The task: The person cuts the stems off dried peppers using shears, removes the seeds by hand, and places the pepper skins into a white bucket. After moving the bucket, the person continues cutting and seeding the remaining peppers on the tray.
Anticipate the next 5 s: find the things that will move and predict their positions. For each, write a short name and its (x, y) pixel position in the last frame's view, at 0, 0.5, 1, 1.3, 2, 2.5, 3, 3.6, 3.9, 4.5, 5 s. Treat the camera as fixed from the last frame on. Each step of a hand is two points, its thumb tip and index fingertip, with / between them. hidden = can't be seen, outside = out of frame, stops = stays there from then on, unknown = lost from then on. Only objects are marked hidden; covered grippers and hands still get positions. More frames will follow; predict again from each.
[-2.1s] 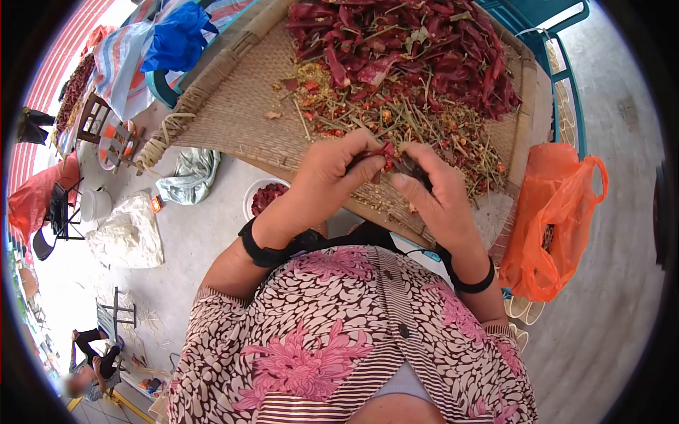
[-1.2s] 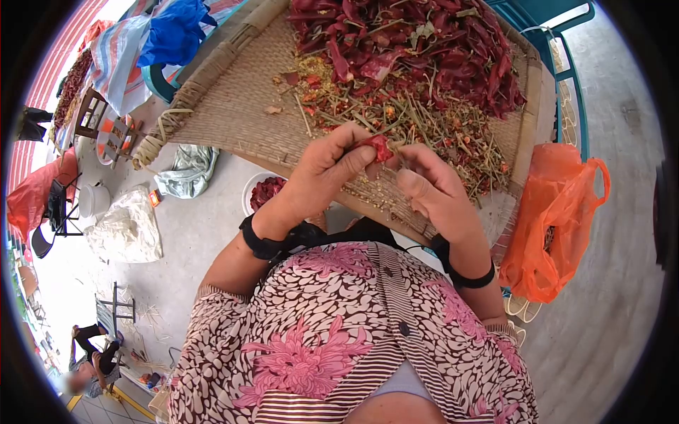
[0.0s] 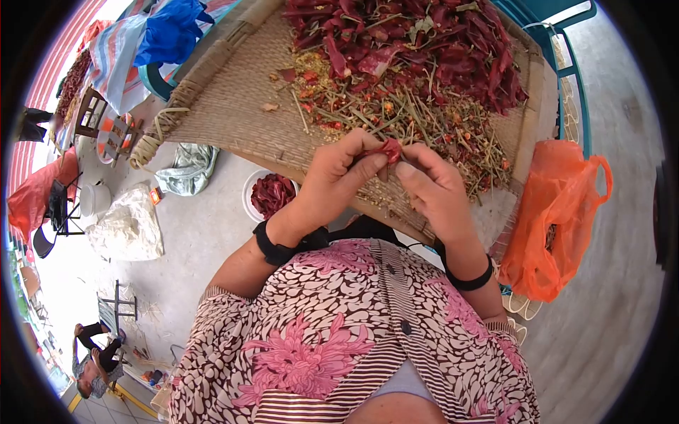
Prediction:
small blue-handled shears: (416, 167) (426, 179) (430, 188) (461, 140) (468, 141) (462, 94) (494, 107) (467, 123) (454, 143) (463, 157) (496, 136)
handful of dried red peppers: (385, 152) (394, 142) (404, 142) (393, 134) (396, 113) (383, 101) (394, 108) (385, 112) (390, 128) (397, 138) (369, 125)
dried red pepper: hidden hidden hidden hidden hidden hidden (463, 104) (413, 132) (406, 123) (426, 155) (389, 145)
left hand: (384, 160)/(387, 157) (396, 147)/(395, 150) (405, 152)/(402, 151) (403, 146)/(399, 135) (394, 127)/(387, 107) (406, 112)/(405, 108) (416, 120)/(416, 116) (414, 126)/(420, 123) (421, 141)/(425, 136) (426, 159)/(423, 157) (400, 135)/(400, 131)
right hand: (403, 165)/(393, 160) (424, 152)/(405, 159) (432, 148)/(422, 153) (450, 138)/(453, 129) (461, 144)/(473, 133) (454, 101)/(461, 103) (476, 106)/(477, 110) (441, 118)/(438, 121) (424, 128)/(428, 120) (457, 135)/(453, 138) (486, 130)/(494, 128)

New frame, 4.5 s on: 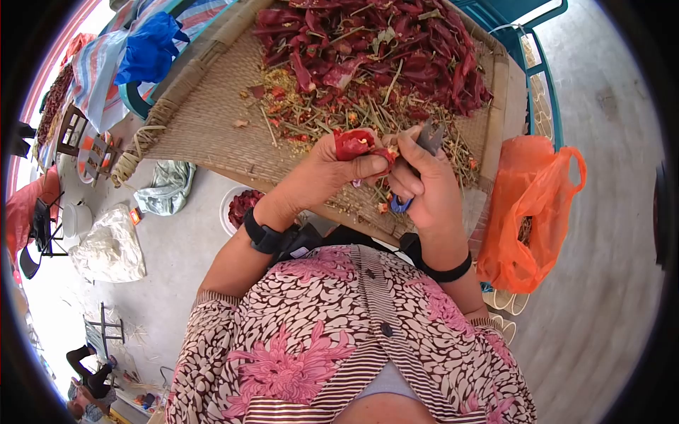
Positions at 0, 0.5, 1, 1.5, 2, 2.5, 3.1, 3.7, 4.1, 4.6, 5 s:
small blue-handled shears: (420, 157) (458, 136) (434, 107) (396, 148) (380, 158) (394, 151) (409, 134) (375, 151) (363, 152) (369, 153) (385, 189)
handful of dried red peppers: (355, 144) (331, 134) (323, 128) (341, 124) (345, 139) (341, 155) (327, 156) (322, 136) (329, 144) (327, 146) (320, 147)
dried red pepper: (384, 158) (350, 152) hidden hidden hidden hidden hidden hidden hidden hidden hidden
left hand: (384, 161)/(381, 161) (360, 142)/(360, 139) (353, 132)/(356, 127) (373, 129)/(372, 109) (370, 151)/(372, 143) (365, 170)/(371, 160) (356, 176)/(362, 166) (351, 156)/(351, 142) (348, 165)/(345, 150) (350, 165)/(346, 155) (345, 161)/(352, 151)
right hand: (412, 136)/(409, 140) (447, 132)/(456, 128) (428, 115)/(433, 108) (378, 146)/(381, 133) (365, 142)/(370, 136) (381, 128)/(376, 136) (392, 115)/(382, 118) (363, 159)/(374, 144) (360, 162)/(374, 149) (355, 163)/(364, 160) (364, 152)/(361, 171)

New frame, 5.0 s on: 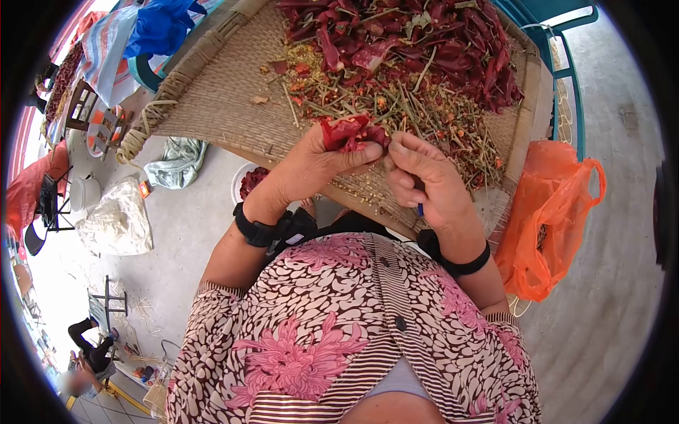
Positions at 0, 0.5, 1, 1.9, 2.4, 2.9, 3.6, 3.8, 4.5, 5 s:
small blue-handled shears: (418, 185) (402, 155) (431, 178) (364, 61) (437, 64) (464, 78) (445, 103) (430, 114) (456, 89) (439, 98)
handful of dried red peppers: (350, 132) (360, 150) (361, 162) (321, 135) (328, 134) (392, 93) (370, 108) (366, 118) (377, 149) (347, 98)
long dried red pepper: hidden hidden hidden hidden (392, 41) (395, 40) (393, 86) (395, 116) hidden hidden
left hand: (377, 151)/(384, 140) (376, 167)/(380, 153) (373, 173)/(372, 158) (351, 139)/(338, 133) (359, 137)/(354, 128) (407, 104)/(400, 62) (397, 124)/(402, 116) (394, 136)/(396, 121) (406, 162)/(410, 150) (385, 121)/(379, 90)
right hand: (398, 144)/(393, 163) (387, 162)/(390, 158) (425, 134)/(409, 156) (375, 70)/(366, 53) (422, 63)/(427, 58) (434, 65)/(435, 69) (421, 87)/(425, 96) (417, 94)/(411, 101) (445, 64)/(440, 70) (423, 93)/(417, 101)

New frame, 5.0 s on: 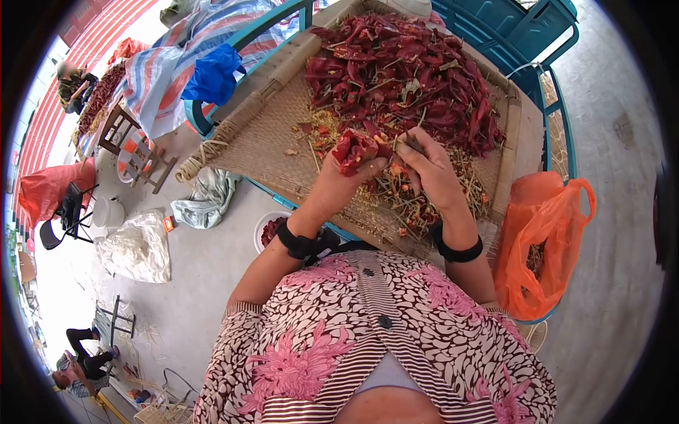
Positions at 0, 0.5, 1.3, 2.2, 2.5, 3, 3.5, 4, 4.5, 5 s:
small blue-handled shears: (414, 146) (408, 155) (421, 150) (419, 152) (387, 139) (343, 106) (379, 155) (376, 158) (377, 156) (362, 159)
handful of dried red peppers: (353, 152) (359, 163) (326, 175) (264, 236) hidden hidden hidden hidden hidden hidden
left hand: (380, 167)/(375, 145) (378, 164)/(377, 146) (350, 193)/(349, 186) (272, 240)/(263, 226) (270, 235)/(262, 231) (282, 238)/(282, 231) (344, 171)/(331, 133) (352, 182)/(345, 154) (350, 170)/(348, 145) (346, 159)/(349, 158)
right hand: (402, 144)/(399, 151) (384, 151)/(391, 146) (404, 135)/(406, 138) (406, 151)/(405, 147) (376, 139)/(381, 135) (337, 109)/(350, 110) (363, 144)/(361, 152) (350, 163)/(346, 153) (354, 153)/(355, 145) (348, 147)/(347, 145)

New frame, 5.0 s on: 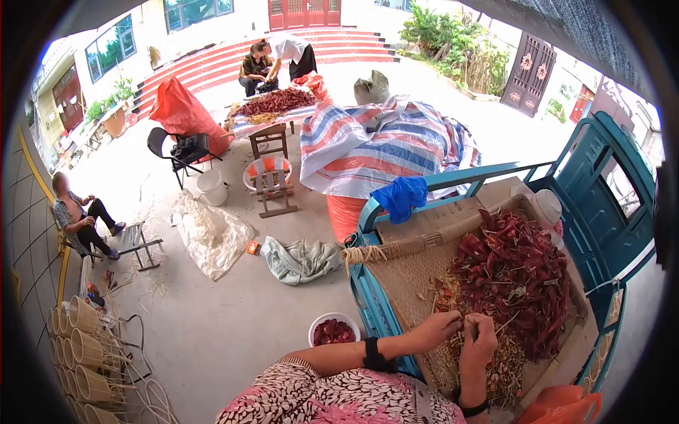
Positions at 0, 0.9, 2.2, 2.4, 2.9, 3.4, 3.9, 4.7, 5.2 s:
small blue-handled shears: (474, 332) (473, 284) (503, 337) (500, 338) (490, 300) (493, 302) (483, 307) (493, 309) (484, 327)
small bunch of dark red peppers: (454, 323) (449, 319) (474, 323) (459, 314) (442, 314) (444, 315) (444, 316) (444, 312) (454, 325)
dried red pepper: hidden hidden hidden hidden hidden hidden hidden (478, 305) (470, 318)
left hand: (460, 325)/(460, 325) (457, 325)/(454, 320) (487, 325)/(488, 322) (473, 315)/(470, 318) (455, 316)/(449, 317) (456, 316)/(450, 319) (456, 315)/(450, 320) (456, 309)/(459, 300) (469, 325)/(476, 302)
right hand: (471, 320)/(472, 319) (471, 288)/(479, 279) (500, 327)/(496, 326) (496, 337)/(501, 335) (490, 304)/(493, 298) (490, 303)/(493, 297) (480, 310)/(484, 304) (482, 305)/(488, 297) (471, 322)/(481, 311)

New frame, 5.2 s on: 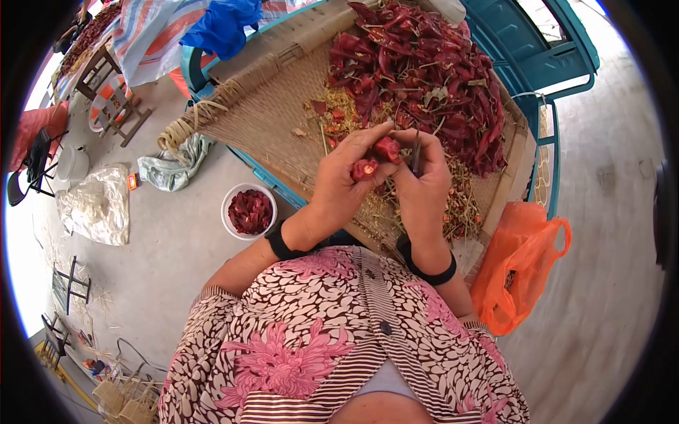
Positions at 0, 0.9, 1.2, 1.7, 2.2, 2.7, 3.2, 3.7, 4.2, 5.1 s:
small blue-handled shears: (415, 158) (437, 154) (393, 131) (402, 133) (408, 168) (395, 188) (415, 168) (418, 166) (430, 153) (407, 119)
small bunch of dark red peppers: (365, 169) (320, 136) (325, 142) (331, 147) (348, 156) (351, 159) (358, 155) (356, 161) (343, 147) (343, 149)
dried red pepper: (387, 149) (329, 128) (334, 136) (340, 141) (358, 149) (361, 154) hidden hidden hidden hidden
short dried red pepper: hidden hidden hidden (385, 137) (383, 151) (380, 153) (380, 155) (382, 165) (361, 146) (356, 150)
left hand: (388, 161)/(388, 122) (339, 133)/(345, 122) (349, 140)/(346, 141) (351, 145)/(350, 141) (371, 161)/(375, 139) (377, 162)/(378, 147) (380, 164)/(381, 154) (382, 174)/(379, 172) (362, 157)/(362, 150) (368, 160)/(365, 147)
right hand: (390, 155)/(400, 133) (423, 146)/(433, 141) (390, 136)/(398, 131) (387, 134)/(395, 129) (400, 148)/(394, 148) (387, 160)/(379, 163) (391, 162)/(394, 151) (398, 158)/(393, 159) (424, 156)/(429, 148) (398, 124)/(402, 118)

